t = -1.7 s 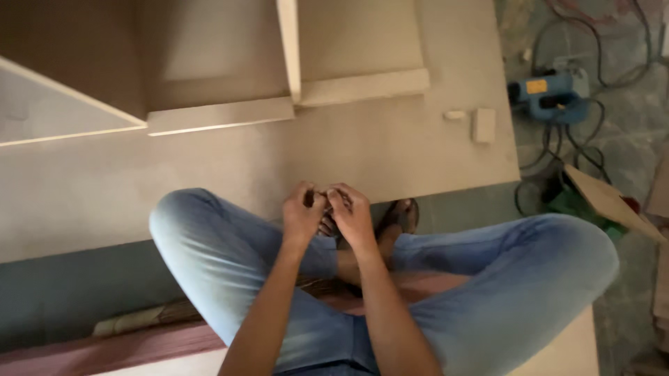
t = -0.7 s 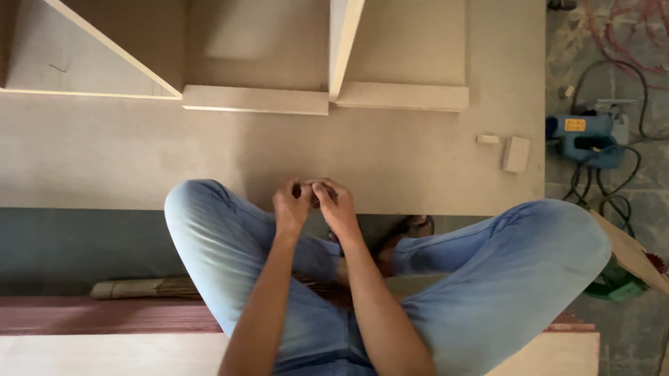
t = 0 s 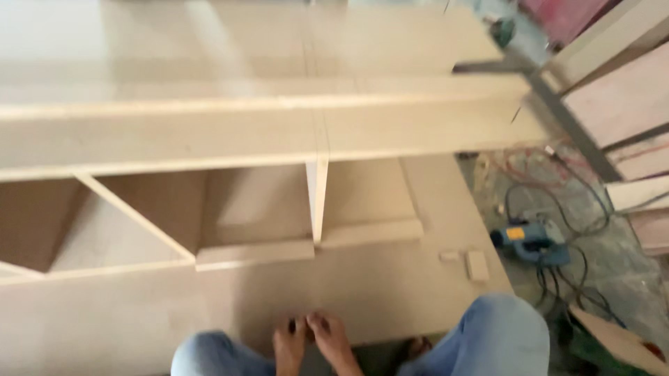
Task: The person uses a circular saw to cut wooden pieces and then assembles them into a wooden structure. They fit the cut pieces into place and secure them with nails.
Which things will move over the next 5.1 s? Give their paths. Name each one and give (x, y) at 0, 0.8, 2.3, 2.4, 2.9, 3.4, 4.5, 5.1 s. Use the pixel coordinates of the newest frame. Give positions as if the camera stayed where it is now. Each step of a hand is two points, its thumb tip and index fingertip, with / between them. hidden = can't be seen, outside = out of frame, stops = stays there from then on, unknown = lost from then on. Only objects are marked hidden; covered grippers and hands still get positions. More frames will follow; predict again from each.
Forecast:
left hand: (302, 316)/(296, 315) (296, 313)/(295, 315) (281, 358)/(280, 359) stops
right hand: (309, 315)/(308, 323) (306, 306)/(300, 318) (293, 350)/(285, 355) (292, 352)/(284, 357) (301, 355)/(296, 348) (298, 356)/(293, 359) (297, 359)/(291, 356) (293, 362)/(285, 356)

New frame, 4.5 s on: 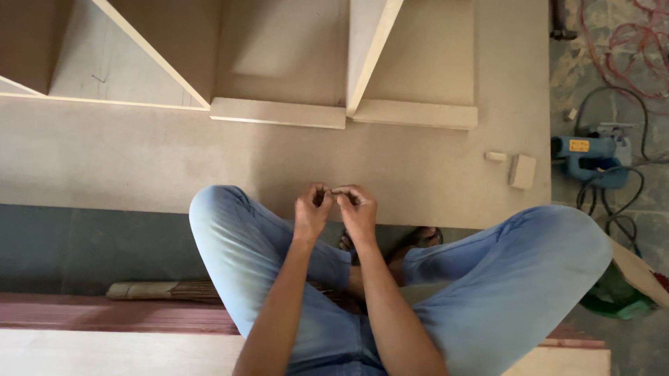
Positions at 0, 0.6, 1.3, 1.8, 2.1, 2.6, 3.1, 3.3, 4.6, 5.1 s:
left hand: (328, 193)/(327, 193) (325, 192)/(324, 193) (328, 194)/(323, 198) (325, 191)/(321, 187) (330, 194)/(323, 192) (316, 179)/(321, 177) (307, 176)/(305, 180) (307, 178)/(305, 182) (373, 181)/(390, 142) (426, 126)/(436, 110)
right hand: (342, 196)/(336, 192) (338, 199)/(331, 191) (338, 200)/(331, 192) (338, 198)/(329, 190) (339, 200)/(336, 193) (325, 184)/(323, 177) (321, 183)/(314, 180) (319, 184)/(311, 178) (377, 196)/(362, 168) outside

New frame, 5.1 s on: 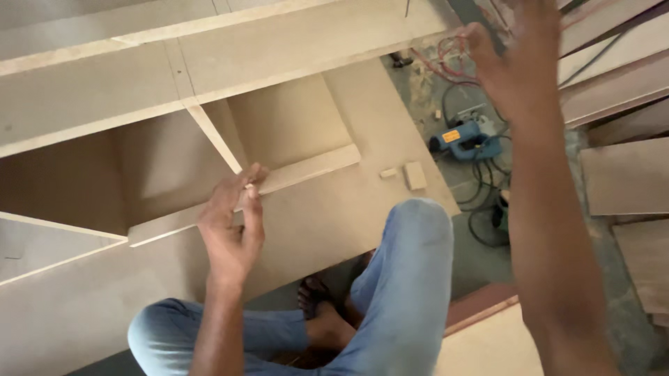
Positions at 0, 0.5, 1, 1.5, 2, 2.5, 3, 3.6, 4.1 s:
long wooden strip: (188, 219) (188, 219) (188, 219) (182, 218) (178, 219) (184, 217) (177, 222) (220, 207) (325, 193)
metal try square: (476, 21) outside hidden hidden hidden hidden hidden hidden hidden
small rectangular wood block: (415, 175) (415, 175) (415, 175) (415, 175) (415, 175) (415, 175) (415, 175) (415, 175) (408, 152)
left hand: (252, 192)/(258, 178) (320, 187)/(321, 174) (257, 241)/(247, 229) (229, 247)/(209, 221) (222, 224)/(206, 198) (215, 231)/(207, 208) (215, 236)/(193, 212) (252, 221)/(228, 202) (339, 217)/(321, 204)
right hand: (470, 37)/outside (443, 43)/(458, 53) (373, 197)/(376, 192) (255, 207)/(254, 211) (255, 201)/(256, 207) (253, 207)/(250, 211) (244, 209)/(243, 211) (268, 181)/(283, 166) (401, 159)/(407, 129)

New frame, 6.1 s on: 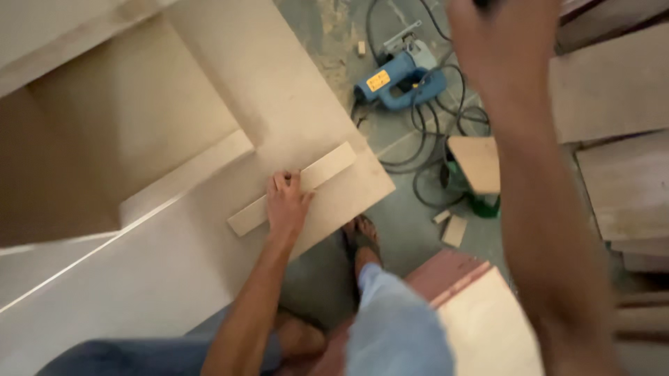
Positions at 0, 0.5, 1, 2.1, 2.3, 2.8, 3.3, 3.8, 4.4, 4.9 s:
long wooden strip: (293, 189) (298, 179) (302, 176) (283, 180) (280, 174) (277, 178) stops
metal try square: (485, 5) (354, 143) (346, 161) (331, 161) (328, 154) (328, 155) stops
green circular saw with wooden base: (476, 172) (476, 172) (476, 172) (428, 158) (405, 131) (385, 138) (377, 139) stops
left hand: (312, 194)/(297, 170) (328, 180)/(297, 139) (329, 179)/(301, 146) (319, 175)/(287, 145) (318, 171)/(283, 142) (317, 169)/(281, 138) (317, 171)/(283, 141) (316, 173)/(280, 143) stops
right hand: (473, 34)/(486, 15) (376, 200)/(385, 178) (507, 246)/(498, 246) (442, 157)/(444, 166) (421, 143)/(425, 150) (396, 144)/(402, 151) (392, 144)/(396, 149) stops

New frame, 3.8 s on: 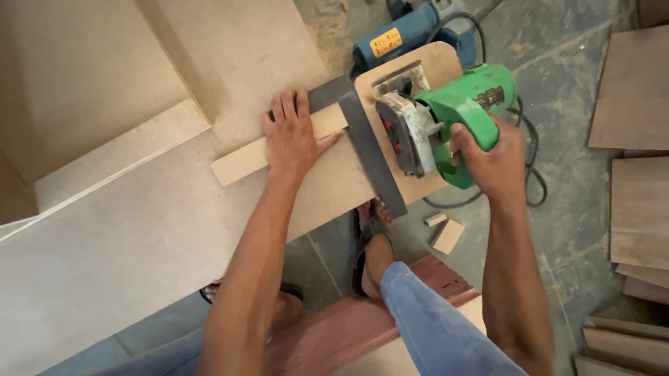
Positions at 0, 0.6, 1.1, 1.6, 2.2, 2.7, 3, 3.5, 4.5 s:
green circular saw with wooden base: (439, 120) (438, 124) (436, 121) (438, 120) (438, 116) (432, 107) (429, 98) (430, 93) (434, 85)
right hand: (455, 127)/(456, 134) (457, 130)/(458, 137) (455, 128)/(457, 134) (456, 127)/(459, 135) (457, 121)/(458, 130) (451, 111)/(452, 114) (448, 101)/(449, 106) (448, 92)/(450, 100) (459, 76)/(460, 87)

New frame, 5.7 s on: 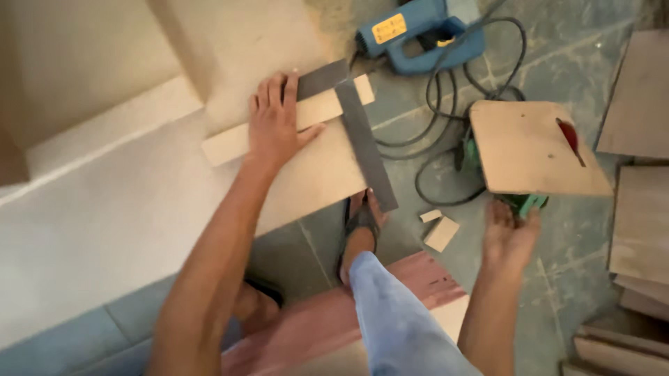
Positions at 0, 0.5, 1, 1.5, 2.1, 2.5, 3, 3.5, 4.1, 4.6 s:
long wooden strip: (289, 120) (279, 137) (151, 186) (208, 274) (171, 271) (162, 311) (138, 260) (86, 220) (95, 211) (95, 210)
metal try square: (353, 110) (376, 67) outside stops
left hand: (321, 130)/(290, 78) (263, 164)/(239, 149) (164, 226)/(201, 214) (185, 289)/(228, 289) (137, 305)/(182, 293) (120, 336)/(159, 317) outside (95, 235)/(84, 242) (95, 222)/(81, 239) (95, 221)/(81, 236)
right hand: (531, 207)/(519, 195) (389, 139)/(402, 118) (284, 88)/(274, 53) (215, 260)/(181, 231) (191, 254)/(183, 235) (193, 255)/(74, 271) (165, 268)/(123, 244) (105, 227)/(61, 216) (116, 214)/(74, 208) (116, 213)/(78, 209)

